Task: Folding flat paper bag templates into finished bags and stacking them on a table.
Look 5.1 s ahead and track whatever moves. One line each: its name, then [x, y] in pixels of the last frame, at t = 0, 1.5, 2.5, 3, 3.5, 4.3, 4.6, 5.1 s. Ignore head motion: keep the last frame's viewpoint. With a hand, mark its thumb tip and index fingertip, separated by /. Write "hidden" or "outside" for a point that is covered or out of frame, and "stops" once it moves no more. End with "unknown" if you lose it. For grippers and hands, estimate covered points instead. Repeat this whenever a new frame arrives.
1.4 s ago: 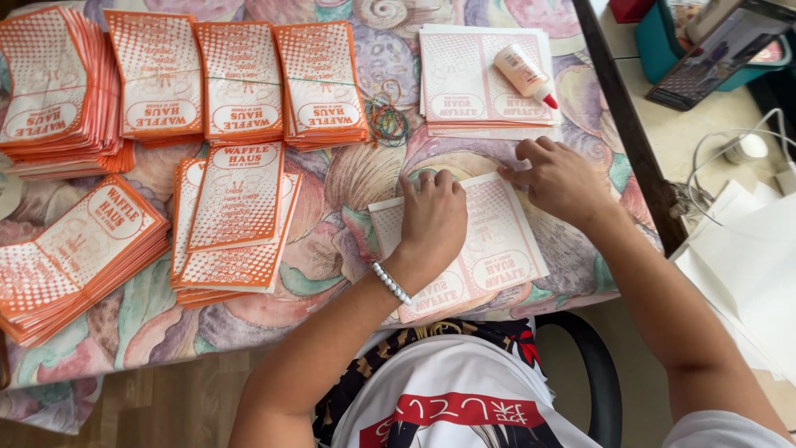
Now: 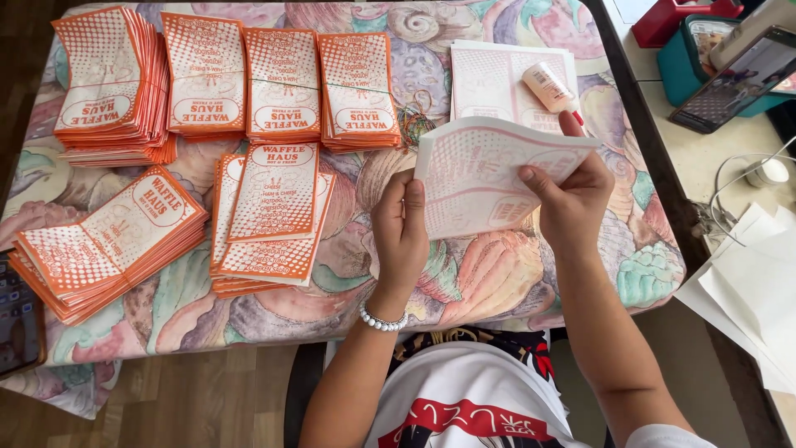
orange and white paper bag template: [498, 177] [474, 258] [475, 260] stops
left hand: [412, 183]/[432, 179] [413, 230]/[406, 204] [416, 233]/[407, 204] [416, 234]/[406, 203] [415, 233]/[410, 201] [429, 221]/[441, 191] [436, 226]/[439, 197] [446, 225]/[445, 198]
right hand: [523, 168]/[571, 112] [410, 195]/[410, 190] [424, 205]/[422, 207] [432, 202]/[437, 205] [434, 201]/[442, 206] [458, 199]/[466, 202] [473, 200]/[479, 204] [488, 206]/[493, 206]

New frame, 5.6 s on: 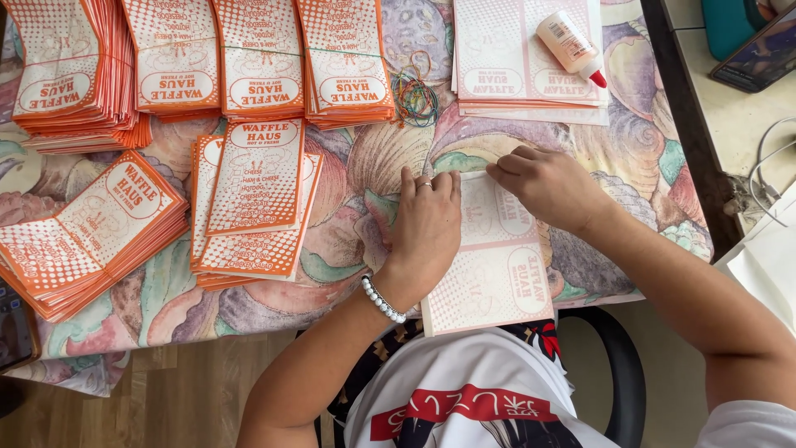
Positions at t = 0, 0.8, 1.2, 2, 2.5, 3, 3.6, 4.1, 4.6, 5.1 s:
orange and white paper bag template: [483, 249] [482, 248] [483, 249] [483, 248] [484, 249] [482, 251] [485, 239] [507, 204] [515, 232] [504, 262]
left hand: [445, 205]/[452, 175] [451, 212]/[457, 173] [455, 211]/[463, 173] [463, 217]/[473, 177] [463, 213]/[472, 176] [457, 206]/[455, 166] [457, 209]/[421, 156] [426, 208]/[442, 196] [439, 220]/[443, 208] [436, 202]/[447, 219]
right hand: [500, 180]/[502, 176] [504, 192]/[508, 188] [502, 182]/[498, 175] [520, 183]/[528, 185] [513, 189]/[501, 180] [551, 185]/[548, 156] [516, 214]/[559, 146] [545, 182]/[605, 120] [559, 195]/[618, 124] [574, 229]/[512, 133]

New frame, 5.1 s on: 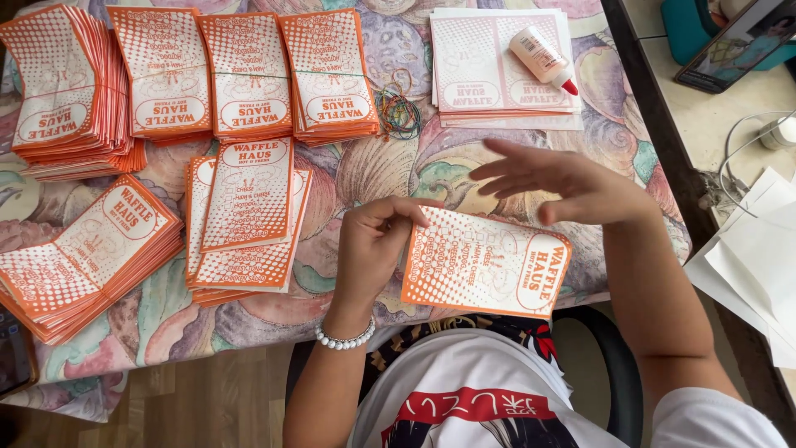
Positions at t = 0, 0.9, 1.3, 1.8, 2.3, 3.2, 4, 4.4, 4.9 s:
orange and white paper bag template: [485, 263] [457, 227] [471, 247] [466, 236] [457, 253] [447, 259] [443, 259] [459, 253] [440, 193]
left hand: [419, 210]/[430, 225] [407, 250]/[391, 249] [428, 252]/[420, 240] [433, 244]/[427, 238] [429, 237]/[424, 237] [432, 245]/[417, 218] [408, 221]/[403, 214] [412, 210]/[413, 195] [380, 206]/[377, 196]
right hand: [546, 227]/[485, 142] [474, 233]/[450, 171] [480, 252]/[464, 187] [478, 249]/[497, 233] [485, 258]/[496, 246] [474, 241]/[476, 233] [497, 226]/[506, 208] [486, 193]/[487, 161] [411, 235]/[410, 226]

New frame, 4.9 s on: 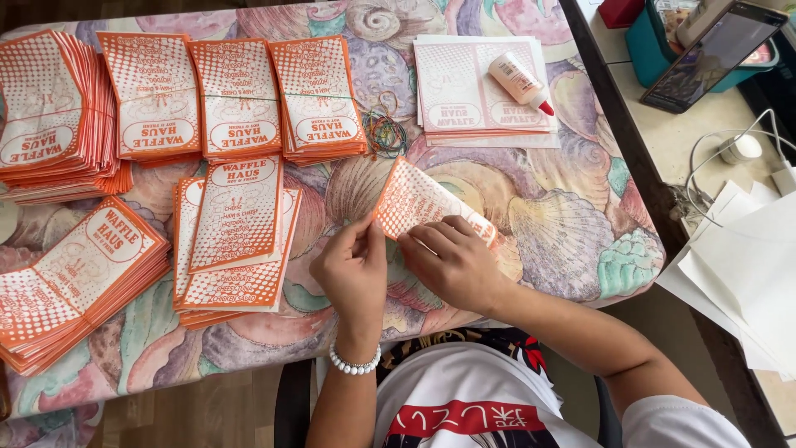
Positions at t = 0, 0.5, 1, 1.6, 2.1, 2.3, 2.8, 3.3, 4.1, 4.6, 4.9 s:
orange and white paper bag template: [429, 209] [428, 212] [423, 215] [423, 216] [420, 217] [415, 220] [428, 212] [424, 212] [429, 214] [279, 196] [248, 213]
left hand: [371, 223]/[369, 213] [395, 242]/[398, 214] [391, 248]/[397, 219] [390, 250]/[396, 216] [386, 250]/[394, 215] [386, 250]/[394, 216] [390, 260]/[394, 219] [392, 260]/[396, 216] [392, 207]/[386, 194] [243, 226]/[224, 196] [212, 242]/[196, 221]
right hand: [402, 250]/[401, 242] [421, 252]/[420, 252] [439, 246]/[429, 248] [450, 248]/[437, 249] [407, 232]/[399, 208] [397, 214]/[397, 188] [457, 195]/[460, 170] [445, 241]/[441, 233] [467, 188]/[461, 169] [490, 153]/[489, 125] [481, 127]/[480, 93]

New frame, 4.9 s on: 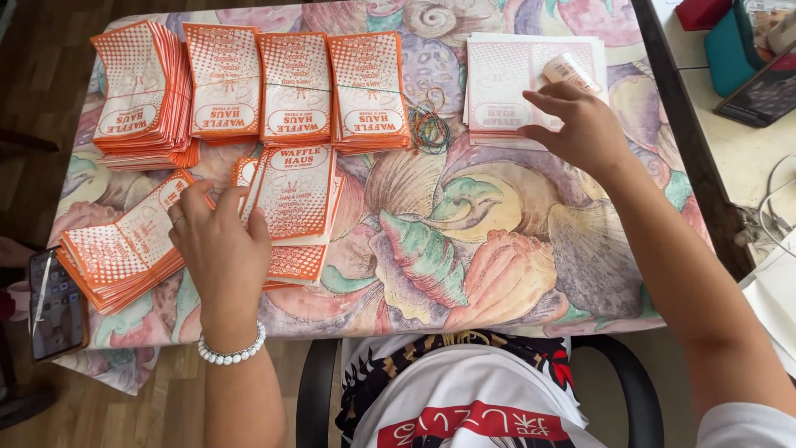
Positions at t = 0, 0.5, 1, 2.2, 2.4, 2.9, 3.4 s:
orange and white paper bag template: [529, 85] [524, 83] [521, 85] [517, 85] [514, 86] [512, 85] [498, 113]
glue bottle with red cap: [570, 76] [570, 76] [570, 76] [570, 76] [570, 76] [558, 90] [546, 103]
left hand: [257, 217]/[245, 196] [462, 126]/[461, 111] [492, 140]/[488, 129] [480, 118]/[486, 130] [481, 110]/[492, 108] [515, 117]/[486, 70] [471, 98]/[463, 111]
right hand: [522, 128]/[524, 94] [514, 129]/[509, 125] [530, 102]/[525, 98] [528, 103]/[535, 67] [523, 109]/[526, 78] [526, 103]/[541, 66] [514, 141]/[532, 98]

